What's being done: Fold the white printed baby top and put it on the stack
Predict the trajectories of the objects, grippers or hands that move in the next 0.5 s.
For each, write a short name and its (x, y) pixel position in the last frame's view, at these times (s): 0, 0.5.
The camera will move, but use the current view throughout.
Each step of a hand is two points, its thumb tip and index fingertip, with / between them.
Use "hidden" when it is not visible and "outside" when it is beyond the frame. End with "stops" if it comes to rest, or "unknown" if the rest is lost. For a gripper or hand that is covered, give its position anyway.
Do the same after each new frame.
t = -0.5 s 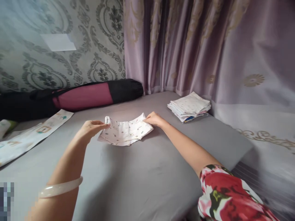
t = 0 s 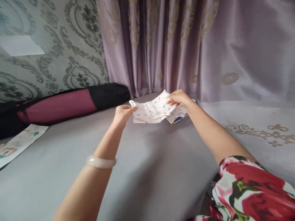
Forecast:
white printed baby top: (152, 110) (178, 100)
left hand: (138, 107)/(134, 112) (167, 100)/(166, 103)
right hand: (167, 97)/(167, 99) (190, 88)/(189, 87)

